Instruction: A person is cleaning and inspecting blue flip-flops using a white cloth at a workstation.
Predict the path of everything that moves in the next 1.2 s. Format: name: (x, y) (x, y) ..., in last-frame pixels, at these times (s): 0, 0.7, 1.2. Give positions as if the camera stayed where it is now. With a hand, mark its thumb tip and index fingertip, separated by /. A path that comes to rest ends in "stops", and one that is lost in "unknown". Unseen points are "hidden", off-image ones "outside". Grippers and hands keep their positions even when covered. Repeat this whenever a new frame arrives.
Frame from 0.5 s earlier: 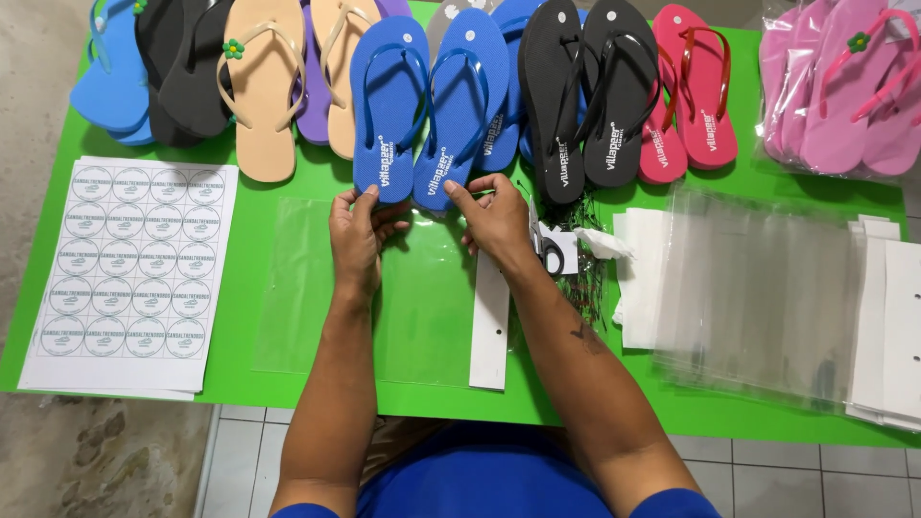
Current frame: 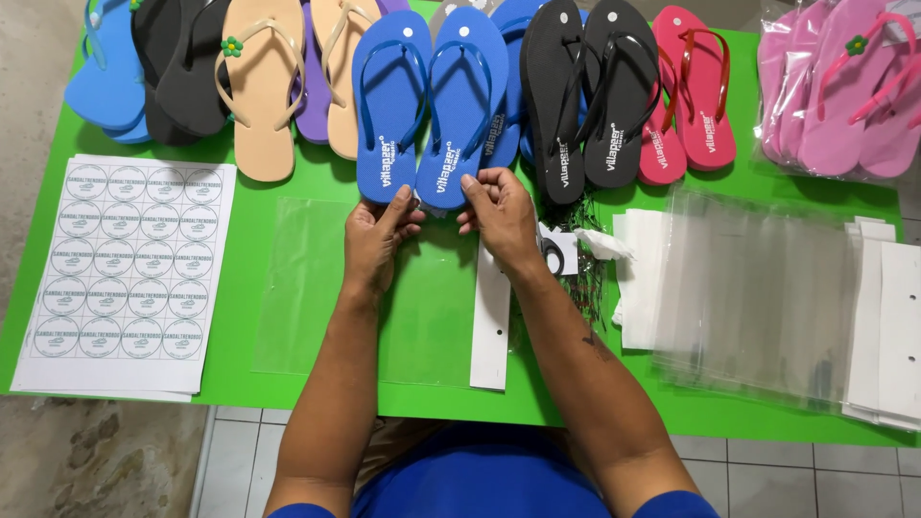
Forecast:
blue flip-flop: (390, 105) (401, 131) (477, 211)
blue flip-flop: (462, 107) (518, 151) (566, 276)
left hand: (408, 187)/(403, 194) (437, 240)/(423, 234) (456, 314)/(445, 301)
right hand: (467, 178)/(471, 180) (492, 253)/(493, 247) (651, 216)/(646, 174)

